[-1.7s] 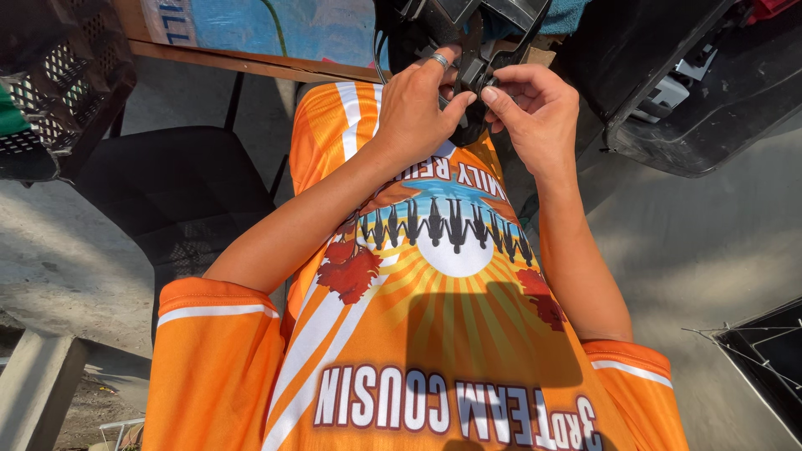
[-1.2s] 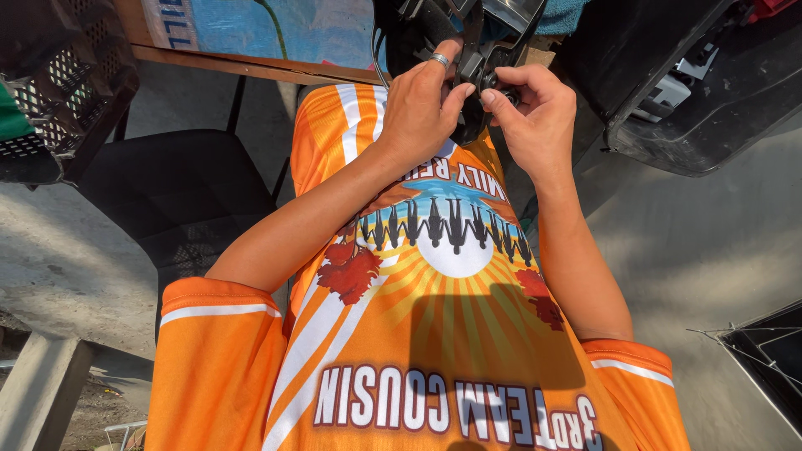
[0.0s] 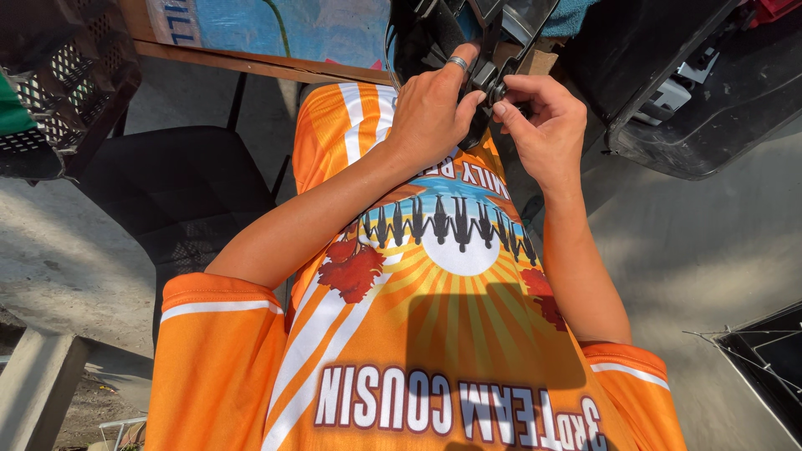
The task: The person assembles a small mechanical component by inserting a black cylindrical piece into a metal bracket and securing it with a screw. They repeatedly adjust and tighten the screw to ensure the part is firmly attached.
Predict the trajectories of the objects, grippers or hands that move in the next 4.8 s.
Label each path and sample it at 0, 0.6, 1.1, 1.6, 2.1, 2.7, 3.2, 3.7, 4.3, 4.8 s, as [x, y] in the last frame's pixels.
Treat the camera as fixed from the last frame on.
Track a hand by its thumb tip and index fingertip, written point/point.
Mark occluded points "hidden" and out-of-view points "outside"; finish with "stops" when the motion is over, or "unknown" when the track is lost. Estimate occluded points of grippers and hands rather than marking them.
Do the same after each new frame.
black plastic headgear with straps: [467, 30] [467, 31] [470, 32] [492, 39] [471, 36] [472, 36] [470, 37] [464, 32] [464, 32] [472, 36]
black welding helmet shell: [491, 35] [489, 36] [489, 37] [473, 41] [496, 44] [499, 44] [493, 45] [491, 39] [491, 39] [499, 41]
black round knob: [499, 91] [499, 88] [500, 93] [506, 107] [500, 105] [502, 104] [503, 99] [520, 95] [505, 97] [508, 105]
left hand: [479, 93]/[473, 49] [478, 94]/[471, 48] [480, 101]/[471, 53] [492, 129]/[480, 68] [490, 109]/[493, 45] [488, 105]/[489, 44] [489, 103]/[486, 54] [482, 96]/[485, 32] [481, 97]/[483, 34] [489, 103]/[491, 36]
right hand: [497, 105]/[505, 80] [497, 108]/[513, 76] [501, 110]/[510, 84] [506, 119]/[512, 104] [493, 120]/[505, 93] [498, 116]/[507, 95] [497, 114]/[507, 93] [510, 110]/[525, 78] [502, 114]/[510, 81] [516, 94]/[521, 92]

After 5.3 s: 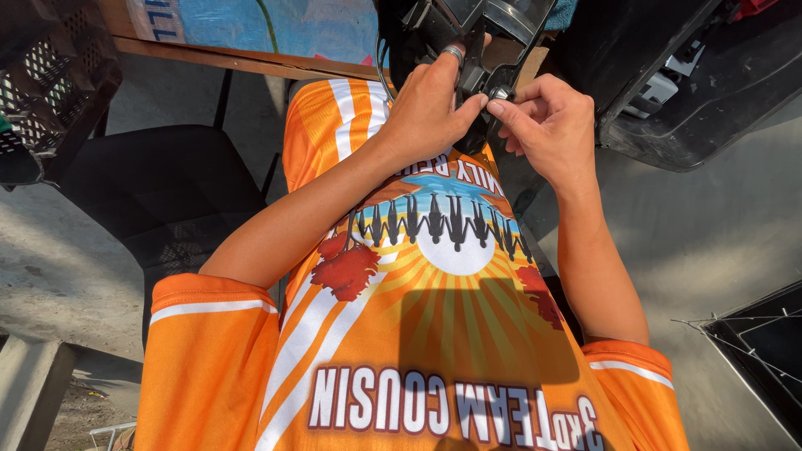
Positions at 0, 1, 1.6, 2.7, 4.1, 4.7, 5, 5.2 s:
black plastic headgear with straps: [461, 30] [462, 29] [440, 38] [438, 26] [453, 30] [455, 30] [460, 32] [463, 35]
black welding helmet shell: [489, 35] [485, 34] [482, 39] [473, 28] [437, 43] [437, 43] [439, 45] [459, 47]
black round knob: [500, 95] [509, 101] [524, 67] [515, 103] [512, 101] [515, 102] [518, 107] [516, 111]
left hand: [480, 98]/[480, 34] [479, 117]/[475, 52] [462, 102]/[463, 51] [477, 118]/[474, 64] [490, 109]/[473, 76] [489, 111]/[477, 66] [494, 112]/[484, 63] [494, 115]/[494, 53]
right hand: [498, 103]/[514, 109] [500, 91]/[503, 83] [521, 68]/[519, 59] [503, 128]/[523, 89] [503, 119]/[528, 83] [503, 121]/[523, 80] [506, 122]/[531, 91] [512, 130]/[523, 92]

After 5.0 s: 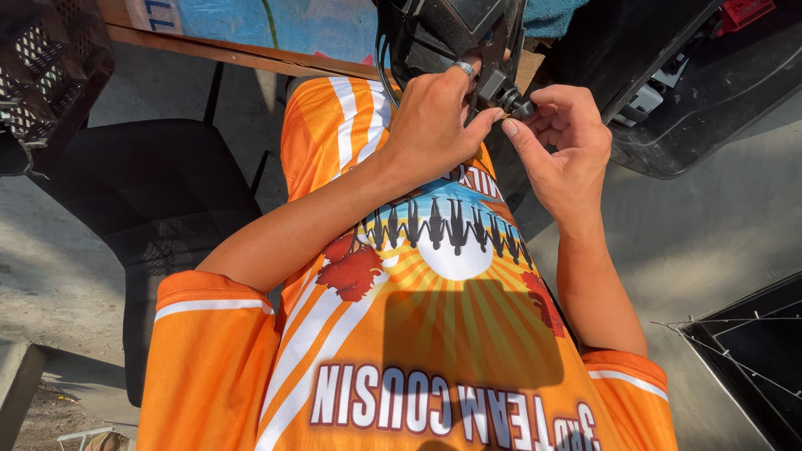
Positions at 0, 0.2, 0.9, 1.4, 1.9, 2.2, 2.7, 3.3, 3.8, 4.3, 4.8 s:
black plastic headgear with straps: [466, 31] [469, 34] [476, 41] [492, 48] [507, 51] [509, 51] [503, 47] [496, 42] [494, 37] [481, 40] [478, 39]
black welding helmet shell: [445, 44] [465, 46] [526, 50] [545, 62] [575, 61] [582, 64] [578, 63] [562, 73] [546, 69] [510, 75] [483, 114]
black round knob: [521, 108] [519, 112] [527, 109] [532, 126] [557, 135] [560, 136] [564, 123] [538, 108] [545, 103] [528, 105] [522, 82]
left hand: [497, 113]/[489, 64] [497, 116]/[499, 54] [502, 121]/[507, 60] [507, 133]/[514, 67] [524, 144]/[532, 71] [523, 145]/[530, 75] [517, 138]/[525, 64] [510, 94]/[514, 52] [514, 81]/[518, 44] [506, 79]/[508, 41] [500, 53]/[488, 26]
right hand: [509, 123]/[535, 93] [514, 130]/[527, 94] [502, 118]/[532, 95] [507, 148]/[534, 93] [514, 153]/[573, 117] [508, 154]/[583, 110] [587, 162]/[578, 111] [607, 150]/[626, 99] [535, 128]/[560, 92] [505, 126]/[539, 86] [507, 100]/[522, 65]

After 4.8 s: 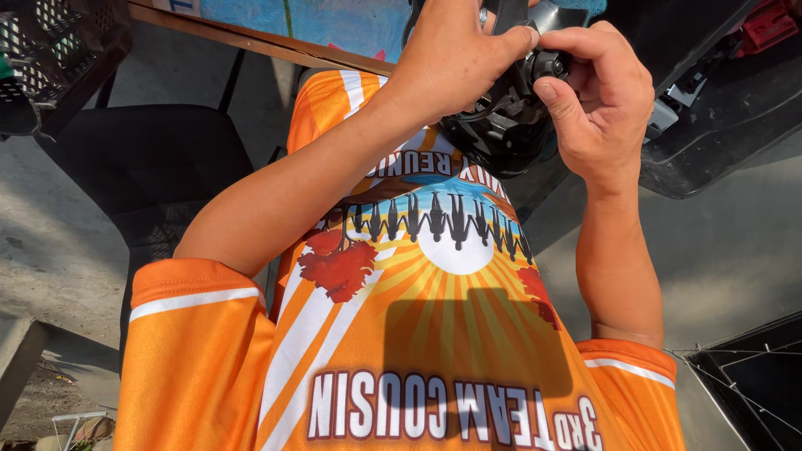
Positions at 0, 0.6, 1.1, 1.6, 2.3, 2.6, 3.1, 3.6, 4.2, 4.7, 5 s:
black plastic headgear with straps: [504, 19] [477, 26] [499, 19] [528, 46] outside outside outside outside outside outside outside
black welding helmet shell: [501, 100] [550, 85] [604, 57] [660, 61] outside outside outside outside outside outside outside
black round knob: [548, 66] [512, 18] [470, 103] [481, 167] hidden hidden hidden hidden hidden hidden hidden
black round knob: hidden hidden hidden outside [519, 34] [538, 44] [573, 19] [561, 45] [540, 49] [534, 49] [530, 44]
left hand: [525, 35]/[515, 6] [494, 14]/[484, 0] [453, 130]/[479, 51] [462, 173]/[509, 146] [509, 68]/[496, 57] [521, 71]/[514, 49] [537, 46]/[521, 46] [535, 55]/[515, 50] [513, 56]/[494, 53] [510, 63]/[488, 59] [509, 68]/[488, 45]
right hand: [530, 85]/[549, 49] [652, 72]/[650, 35] [595, 103]/[640, 55] [579, 8]/outside [565, 44]/[560, 47] [557, 22]/[554, 42] [586, 20]/[594, 14] [561, 29]/[576, 18] [533, 63]/[567, 19] [532, 59]/[544, 40] [530, 60]/[546, 38]

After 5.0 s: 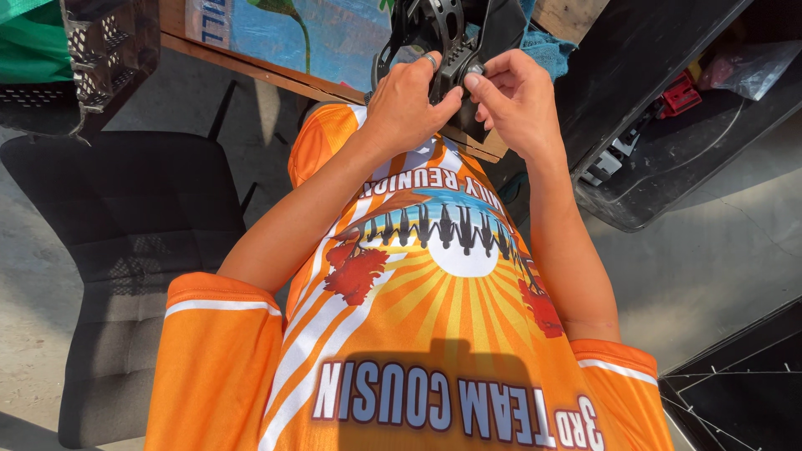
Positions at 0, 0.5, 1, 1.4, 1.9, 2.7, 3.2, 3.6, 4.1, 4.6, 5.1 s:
black plastic headgear with straps: [432, 30] [433, 31] [440, 34] [438, 36] [440, 46] [446, 52] [441, 45] [425, 45] [441, 49] [447, 45] [447, 53]
black welding helmet shell: [491, 35] [494, 33] [500, 36] [496, 40] [487, 58] [523, 51] [590, 48] stops
black round knob: [475, 74] [478, 76] [486, 79] [502, 81] [503, 90] [504, 106] [492, 120] [476, 125] [491, 124] [467, 116] [497, 126]
left hand: [458, 91]/[441, 72] [458, 90]/[440, 75] [464, 94]/[448, 71] [460, 93]/[445, 84] [459, 86]/[442, 91] [441, 117]/[427, 117] [436, 136]/[433, 128] [427, 119]/[423, 118] [443, 123]/[438, 117] [437, 128]/[435, 122] [442, 127]/[435, 130]
right hand: [475, 86]/[487, 69] [475, 83]/[487, 67] [473, 89]/[493, 61] [495, 78]/[494, 69] [490, 75]/[480, 75] [471, 101]/[473, 92] [459, 118]/[469, 105] [465, 128]/[459, 109] [477, 130]/[485, 110] [456, 130]/[462, 111] [480, 140]/[494, 110]

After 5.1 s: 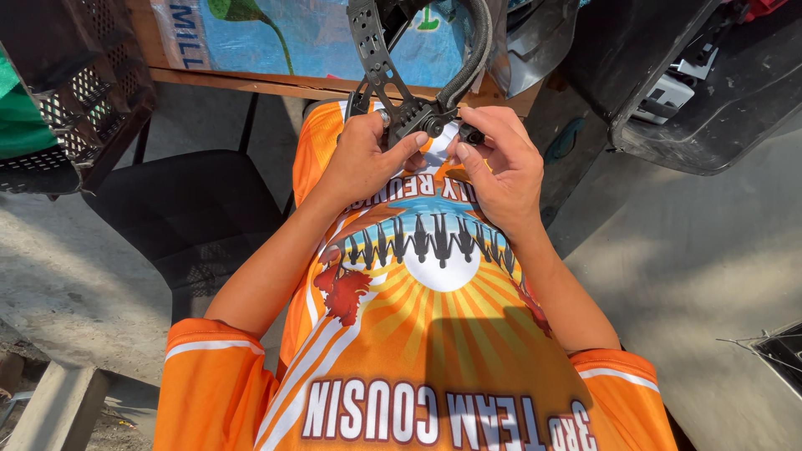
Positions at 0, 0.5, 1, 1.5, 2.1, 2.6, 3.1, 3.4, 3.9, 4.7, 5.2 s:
black plastic headgear with straps: [411, 65] [426, 92] [408, 93] [368, 75] [358, 50] [363, 42] [368, 49] [366, 52] [367, 52] [386, 50] [375, 53]
black round knob: [470, 133] [454, 166] [462, 152] [438, 107] [416, 110] [428, 101] [433, 100] [432, 100] [439, 99] [444, 102] [435, 96]
left hand: [423, 140]/[420, 142] [435, 168]/[422, 173] [448, 172]/[436, 174] [422, 138]/[416, 130] [400, 122]/[392, 116] [406, 116]/[402, 90] [411, 119]/[409, 90] [410, 116]/[406, 88] [411, 117]/[406, 87] [414, 124]/[413, 104] [415, 115]/[411, 95]
right hand: [456, 151]/[462, 118] [448, 184]/[457, 155] [457, 163]/[468, 145] [451, 107]/[444, 116] [427, 126]/[431, 101] [435, 108]/[438, 83] [437, 115]/[439, 89] [430, 123]/[451, 91] [457, 106]/[447, 96] [447, 116]/[446, 95] [428, 121]/[449, 85]

